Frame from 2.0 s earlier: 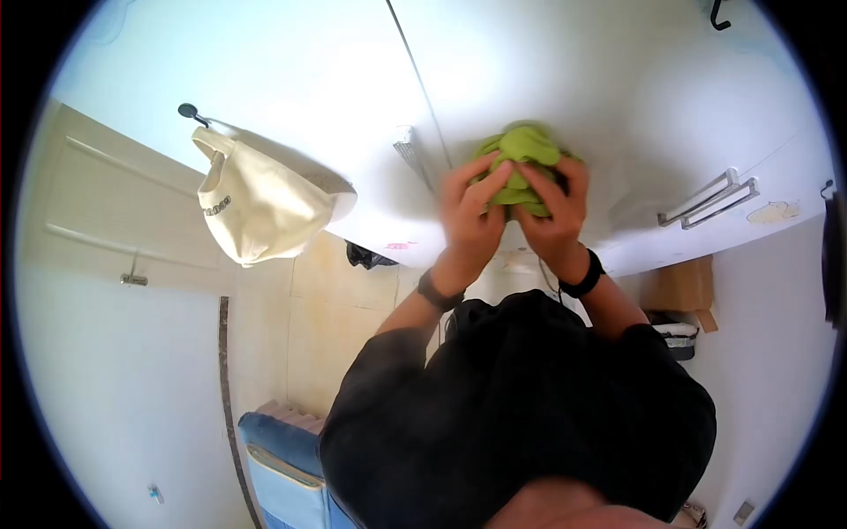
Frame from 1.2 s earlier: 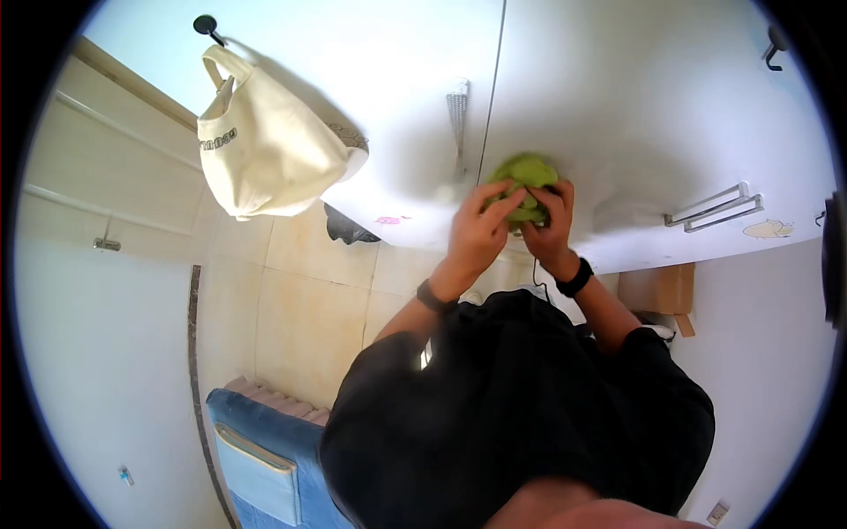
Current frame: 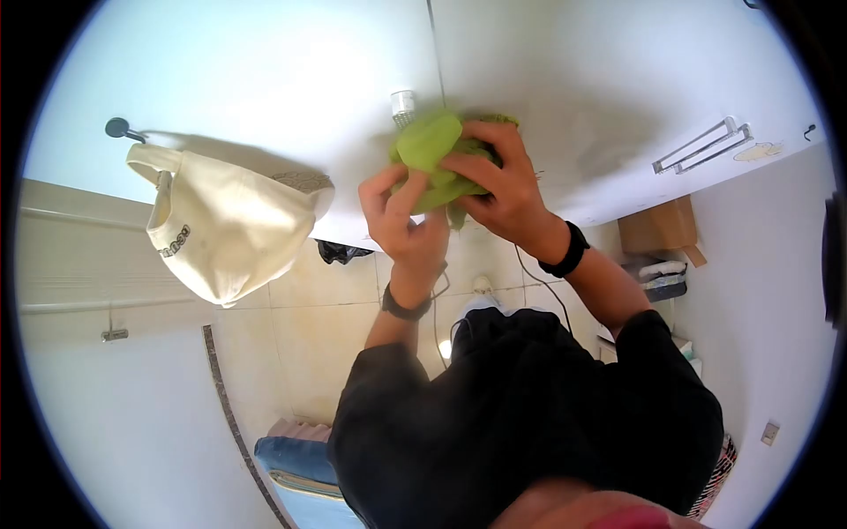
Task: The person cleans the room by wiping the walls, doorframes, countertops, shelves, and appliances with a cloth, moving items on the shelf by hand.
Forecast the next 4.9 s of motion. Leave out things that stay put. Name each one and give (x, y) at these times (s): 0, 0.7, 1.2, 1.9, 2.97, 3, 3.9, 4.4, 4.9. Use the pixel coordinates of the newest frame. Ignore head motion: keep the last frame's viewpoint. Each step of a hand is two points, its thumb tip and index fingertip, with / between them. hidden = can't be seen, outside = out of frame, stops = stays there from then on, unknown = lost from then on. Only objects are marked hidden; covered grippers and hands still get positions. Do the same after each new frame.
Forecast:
green cleaning cloth: (441, 159) (451, 206) (370, 238) (198, 226) (192, 223) (194, 223) (235, 188) (184, 184) (207, 150)
left hand: (432, 186)/(425, 166) (432, 229)/(445, 210) (355, 243)/(357, 230) (199, 236)/(185, 229) (192, 228)/(174, 224) (193, 228)/(175, 224) (240, 184)/(235, 175) (194, 173)/(176, 170) (213, 141)/(200, 139)
right hand: (455, 182)/(436, 156) (451, 224)/(458, 206) (372, 238)/(372, 222) (212, 244)/(193, 228) (202, 230)/(190, 222) (204, 229)/(192, 222) (228, 200)/(224, 185) (190, 198)/(173, 185) (211, 165)/(200, 148)

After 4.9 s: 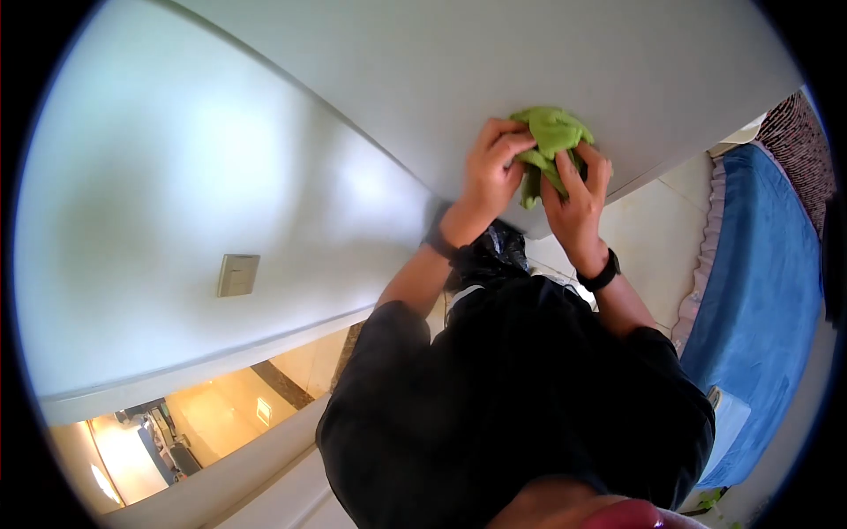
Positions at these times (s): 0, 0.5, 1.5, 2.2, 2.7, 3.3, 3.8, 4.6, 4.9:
green cleaning cloth: (551, 145) (441, 163) (222, 320) (265, 315) (236, 366) (227, 374) (249, 360) (238, 361) (235, 351)
left hand: (519, 151)/(534, 136) (428, 169)/(428, 152) (234, 329)/(215, 327) (278, 332)/(262, 320) (246, 376)/(228, 373) (232, 380)/(216, 381) (249, 359)/(237, 354) (242, 358)/(227, 358) (238, 344)/(228, 340)
right hand: (552, 175)/(552, 144) (452, 174)/(441, 146) (241, 322)/(216, 323) (287, 321)/(267, 313) (252, 369)/(233, 364) (241, 372)/(226, 372) (258, 362)/(245, 355) (247, 366)/(233, 360) (236, 360)/(224, 349)

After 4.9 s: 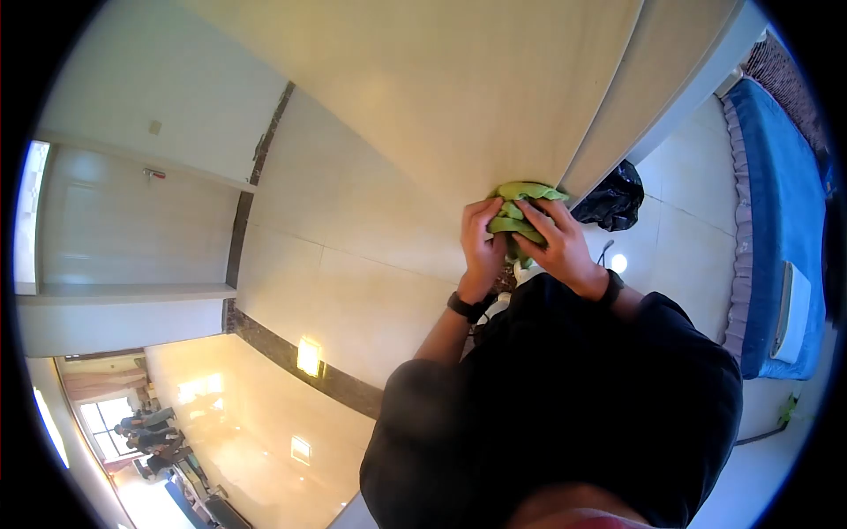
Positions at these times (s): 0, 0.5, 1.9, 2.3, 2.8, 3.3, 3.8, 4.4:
green cleaning cloth: (521, 216) (560, 186) (477, 511) outside outside outside (318, 527) outside
left hand: (496, 222)/(499, 200) (543, 193)/(550, 173) (468, 499)/(491, 516) outside outside outside (323, 521)/outside (335, 525)/outside
right hand: (523, 235)/(521, 199) (549, 208)/(575, 174) (459, 511)/(476, 527) outside outside outside (314, 525)/outside outside

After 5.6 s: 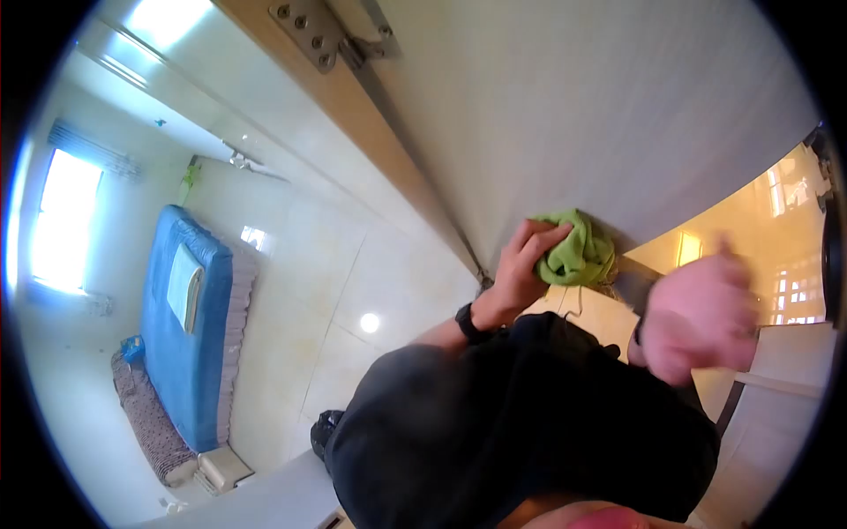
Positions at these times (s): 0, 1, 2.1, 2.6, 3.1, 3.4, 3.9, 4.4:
green cleaning cloth: (576, 249) (574, 238) (619, 243) (622, 250) (665, 249) (627, 266) (639, 259) (654, 257)
left hand: (568, 263)/(569, 224) (575, 245)/(558, 207) (620, 252)/(617, 221) (629, 263)/(630, 230) (675, 261)/(676, 236) (633, 267)/(626, 251) (644, 265)/(645, 249) (654, 262)/(654, 255)
right hand: (663, 346)/(682, 326) (728, 383)/(784, 382) (602, 284)/(605, 283) (615, 275)/(623, 293) (642, 275)/(687, 263) (617, 287)/(642, 274) (620, 284)/(661, 264) (636, 273)/(679, 256)

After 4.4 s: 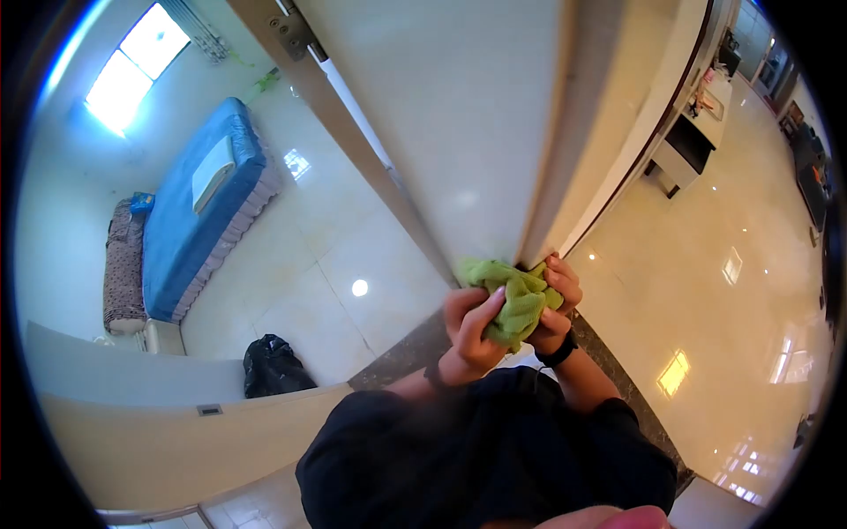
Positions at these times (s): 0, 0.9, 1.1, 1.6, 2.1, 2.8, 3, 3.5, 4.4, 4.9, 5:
green cleaning cloth: (513, 299) (618, 187) (637, 158) (634, 173) (676, 115) (695, 83) (687, 100) (702, 68) (700, 77) (712, 59) (712, 55)
left hand: (521, 309)/(500, 291) (618, 191)/(612, 174) (639, 161)/(643, 142) (632, 180)/(631, 165) (677, 122)/(673, 110) (697, 96)/(700, 76) (688, 112)/(686, 97) (704, 77)/(706, 61) (700, 84)/(699, 69) (712, 60)/(712, 49) (713, 57)/(713, 47)
right hand: (497, 309)/(535, 310) (627, 185)/(636, 170) (640, 164)/(653, 144) (643, 174)/(649, 155) (683, 125)/(689, 111) (693, 86)/(701, 76) (687, 102)/(695, 91) (702, 73)/(708, 62) (703, 83)/(704, 69) (708, 65)/(712, 52) (710, 60)/(713, 49)

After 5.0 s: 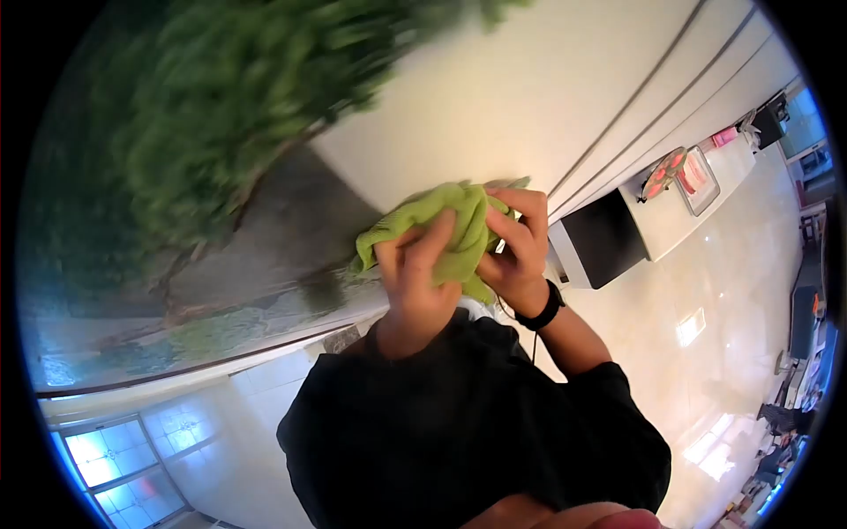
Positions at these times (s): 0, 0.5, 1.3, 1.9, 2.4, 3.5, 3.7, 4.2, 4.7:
green cleaning cloth: (442, 231) (617, 158) (666, 143) (647, 224) (635, 262) (599, 259) (603, 239) (603, 269) (607, 239)
left hand: (458, 233)/(442, 208) (619, 180)/(642, 140) (671, 158)/(684, 132) (642, 227)/(637, 213) (630, 264)/(624, 256) (595, 266)/(590, 261) (599, 244)/(594, 237) (598, 273)/(595, 265) (602, 243)/(600, 238)
right hand: (454, 233)/(474, 203) (614, 165)/(643, 142) (667, 150)/(680, 134) (655, 224)/(654, 206) (639, 267)/(640, 247) (604, 263)/(599, 250) (607, 244)/(603, 230) (606, 272)/(604, 260) (609, 243)/(610, 232)

